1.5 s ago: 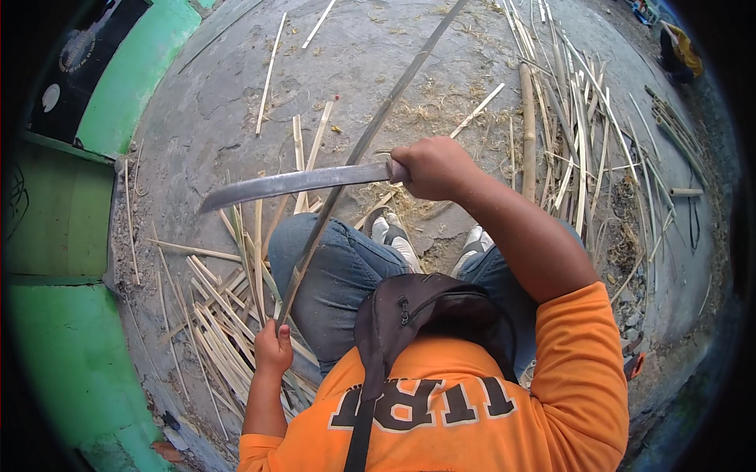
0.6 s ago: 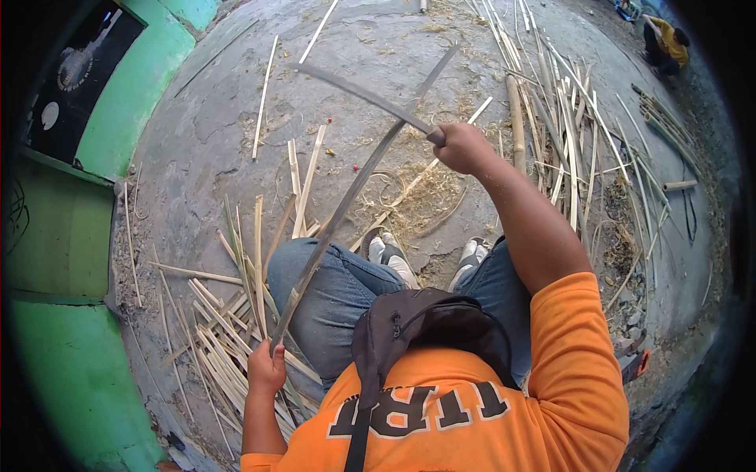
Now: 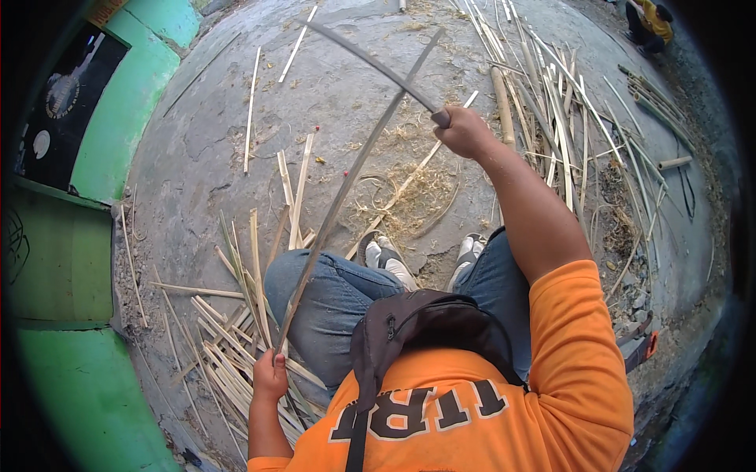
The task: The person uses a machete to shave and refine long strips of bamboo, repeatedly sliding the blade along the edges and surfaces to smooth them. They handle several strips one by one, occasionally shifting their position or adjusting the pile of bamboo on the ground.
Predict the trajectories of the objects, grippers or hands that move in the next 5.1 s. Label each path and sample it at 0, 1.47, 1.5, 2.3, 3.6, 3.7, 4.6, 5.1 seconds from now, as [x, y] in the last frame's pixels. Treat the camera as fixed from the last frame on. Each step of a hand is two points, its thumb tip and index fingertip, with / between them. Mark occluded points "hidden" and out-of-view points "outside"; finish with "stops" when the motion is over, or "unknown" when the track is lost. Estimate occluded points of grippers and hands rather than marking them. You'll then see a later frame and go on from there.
machete: [380, 67] [321, 149] [322, 138] [315, 147] [300, 193] [303, 197] [298, 197] [305, 190]
long flat bamboo strip: [351, 177] [337, 174] [337, 175] [331, 169] [338, 173] [335, 171] [332, 180] [340, 181]
left hand: [284, 351]/[280, 358] [274, 346]/[283, 367] [274, 346]/[283, 366] [272, 344]/[283, 364] stops
right hand: [438, 126]/[438, 126] [393, 172]/[407, 158] [391, 167]/[406, 155] [393, 168]/[410, 155] [383, 193]/[402, 177] [387, 192]/[404, 177] [376, 195]/[396, 181] [382, 191]/[401, 176]

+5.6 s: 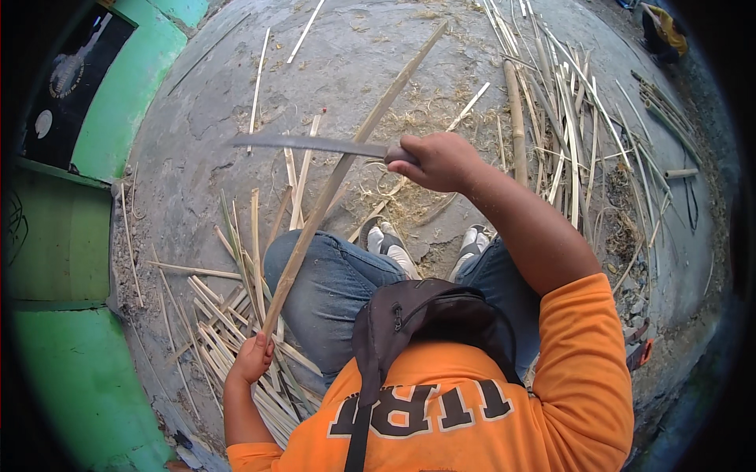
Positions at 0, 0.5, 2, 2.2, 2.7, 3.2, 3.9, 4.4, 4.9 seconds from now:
machete: [325, 144] [332, 140] [300, 182] [340, 112] [347, 96] [343, 104] [336, 120] [346, 96] [367, 84]
long flat bamboo strip: [345, 163] [351, 166] [336, 164] [341, 164] [340, 161] [339, 160] [349, 162] [331, 156] [338, 154]
right hand: [398, 160]/[417, 150] [407, 152]/[428, 145] [382, 187]/[403, 169] [403, 144]/[424, 138] [408, 135]/[425, 131] [410, 138]/[428, 137] [408, 146]/[429, 141] [407, 134]/[424, 131] [425, 115]/[442, 115]

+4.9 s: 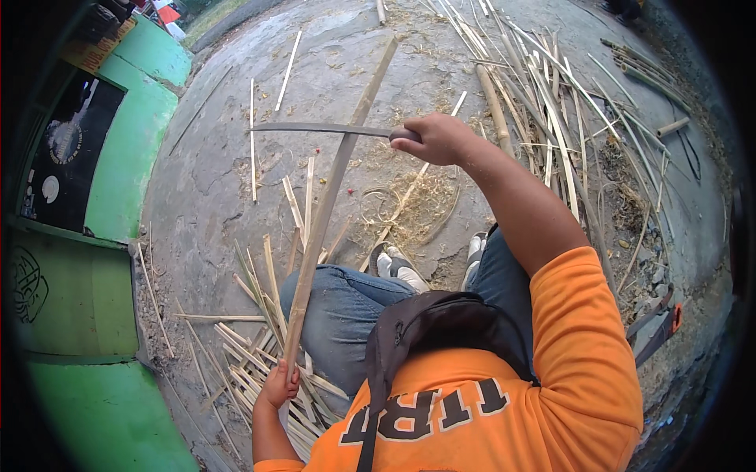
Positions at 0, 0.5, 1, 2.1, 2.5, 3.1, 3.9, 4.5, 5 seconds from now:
machete: [335, 127] [360, 98] [332, 133] outside outside outside outside [368, 33] [316, 92]
long flat bamboo strip: [330, 195] [338, 195] [340, 191] [157, 16] outside outside [234, 74] [289, 253] [286, 220]
left hand: [280, 355]/[294, 379] [281, 357]/[292, 380] [280, 359]/[292, 381] [183, 96]/[228, 110] [279, 47]/[349, 70] [313, 25]/[393, 45] [187, 106]/[140, 40] [260, 294]/[243, 292] [302, 350]/[296, 355]
right hand: [392, 144]/[410, 139] [404, 133]/[420, 133] [393, 146]/[411, 142] [454, 72]/[465, 74] [405, 107]/[425, 97] [425, 111]/[436, 105] [496, 85]/[506, 72] [454, 118]/[458, 102] [414, 149]/[430, 135]

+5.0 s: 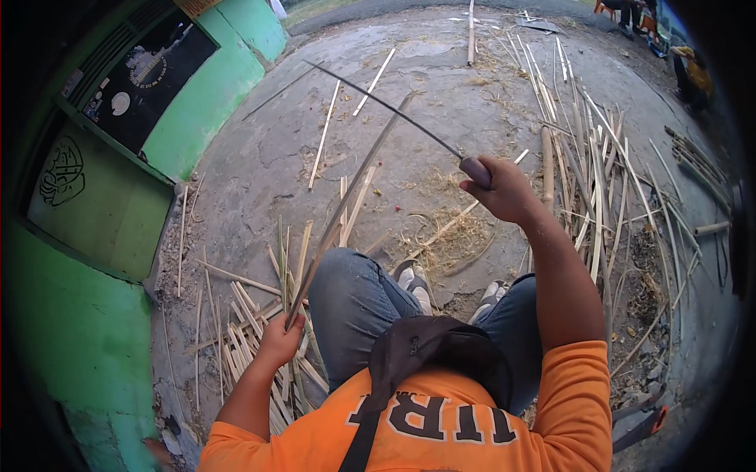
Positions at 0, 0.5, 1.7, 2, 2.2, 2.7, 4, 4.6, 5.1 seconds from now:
machete: [399, 114] [336, 234] [339, 243] [335, 238] [352, 216] [359, 195] [373, 182] [388, 168] [398, 151]
long flat bamboo strip: [340, 210] [333, 237] [364, 261] [362, 259] [363, 260] [361, 261] [363, 254] stops
left hand: [311, 322]/[302, 326] [332, 330]/[320, 336] [323, 337]/[323, 355] [321, 339]/[322, 357] [322, 336]/[323, 355] [320, 337]/[323, 356] stops
right hand: [463, 184]/[480, 177] [415, 250]/[426, 237] [404, 253]/[423, 239] [401, 252]/[420, 236] [409, 241]/[429, 228] [414, 223]/[433, 216] [428, 210]/[445, 203] [442, 197]/[460, 193] [444, 187]/[461, 186]

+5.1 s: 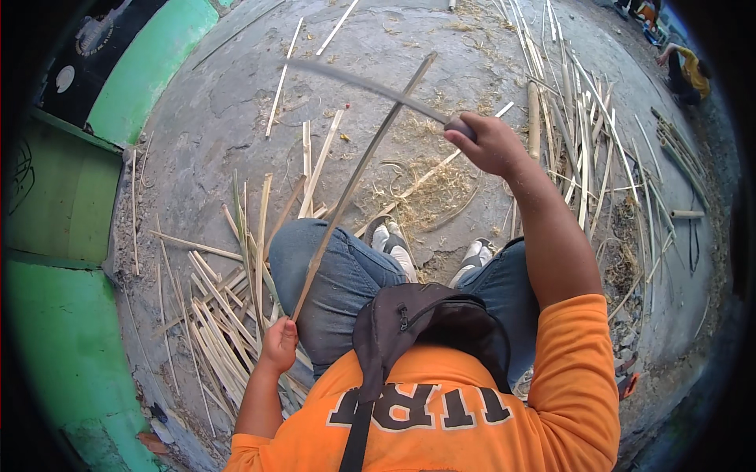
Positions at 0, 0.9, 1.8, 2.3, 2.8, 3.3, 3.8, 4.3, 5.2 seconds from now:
machete: [383, 91] [339, 155] [443, 47] [375, 101] [372, 109] [324, 186] [318, 194] [345, 128] [415, 67]
long flat bamboo strip: [339, 210] [342, 197] [350, 185] [344, 181] [341, 185] [339, 181] [344, 184] [342, 183] [343, 189]
left hand: [290, 320]/[294, 335] [284, 317]/[292, 335] [281, 312]/[290, 331] [277, 308]/[289, 331] [275, 304]/[286, 331] stops
right hand: [441, 138]/[458, 136] [431, 164]/[452, 153] [481, 104]/[493, 115] [444, 137]/[463, 133] [434, 145]/[450, 143] [405, 189]/[426, 171] [399, 193]/[421, 176] [413, 165]/[431, 156] [453, 122]/[460, 125]

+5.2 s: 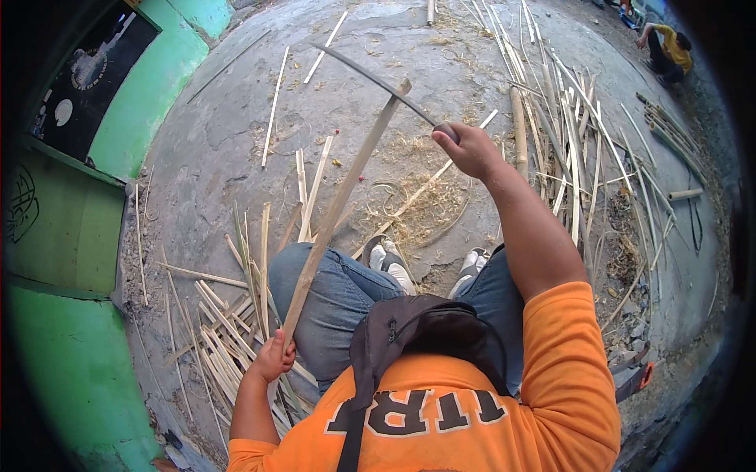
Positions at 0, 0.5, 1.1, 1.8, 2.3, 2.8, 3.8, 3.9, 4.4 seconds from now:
machete: [387, 88] [351, 132] [368, 108] [373, 103] [355, 129] [322, 182] [313, 202] [333, 157] [349, 133]
left hand: [277, 323]/[289, 351] [277, 325]/[289, 351] [276, 322]/[289, 350] [276, 320]/[288, 349] [275, 321]/[288, 350] [276, 323]/[289, 351] [298, 339]/[295, 353] stops
right hand: [429, 137]/[438, 139] [420, 154]/[435, 149] [426, 143]/[441, 146] [420, 149]/[433, 148] [412, 164]/[425, 159] [414, 182]/[414, 180] [404, 193]/[404, 191] [418, 179]/[419, 179] [428, 164]/[425, 161]

